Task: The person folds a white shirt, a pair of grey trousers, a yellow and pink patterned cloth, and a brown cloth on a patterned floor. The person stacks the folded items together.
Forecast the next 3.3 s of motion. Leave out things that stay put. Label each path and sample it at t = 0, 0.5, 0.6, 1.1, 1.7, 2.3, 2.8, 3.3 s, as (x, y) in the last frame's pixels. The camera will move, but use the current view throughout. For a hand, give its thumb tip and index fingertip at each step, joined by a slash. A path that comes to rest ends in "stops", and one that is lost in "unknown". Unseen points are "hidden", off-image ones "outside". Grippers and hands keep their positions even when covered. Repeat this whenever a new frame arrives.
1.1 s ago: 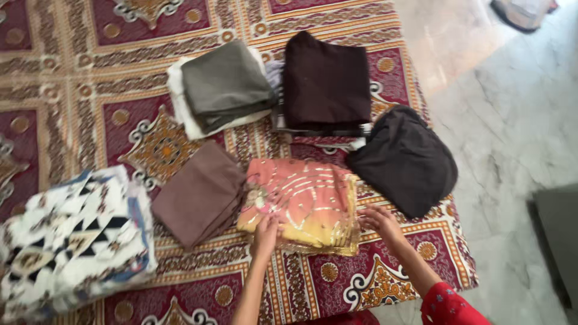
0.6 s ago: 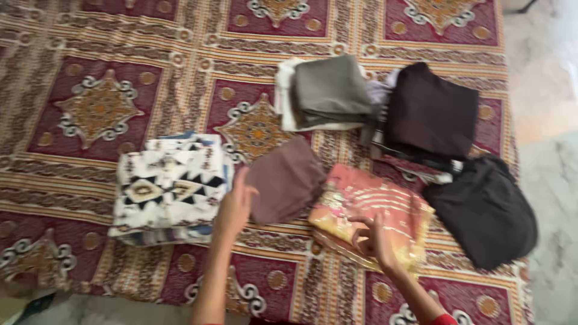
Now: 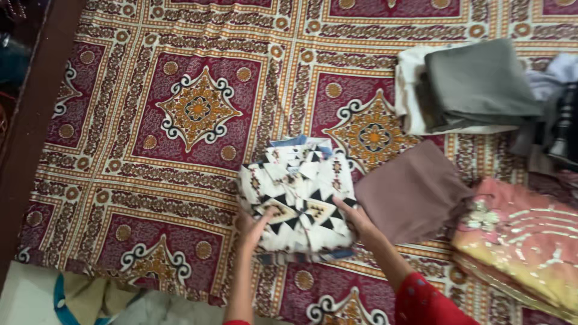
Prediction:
stack of folded shirts with white patterned shirt on top: (298, 203) (297, 207) (302, 214) (406, 242) (395, 194) stops
left hand: (272, 211)/(239, 198) (264, 215)/(258, 211) (268, 219)/(258, 212) (359, 242)/(344, 224) (430, 274)/(402, 236) outside outside outside
right hand: (336, 201)/(345, 203) (339, 216)/(332, 220) (346, 226)/(340, 227) (462, 285)/(451, 273) outside outside outside outside

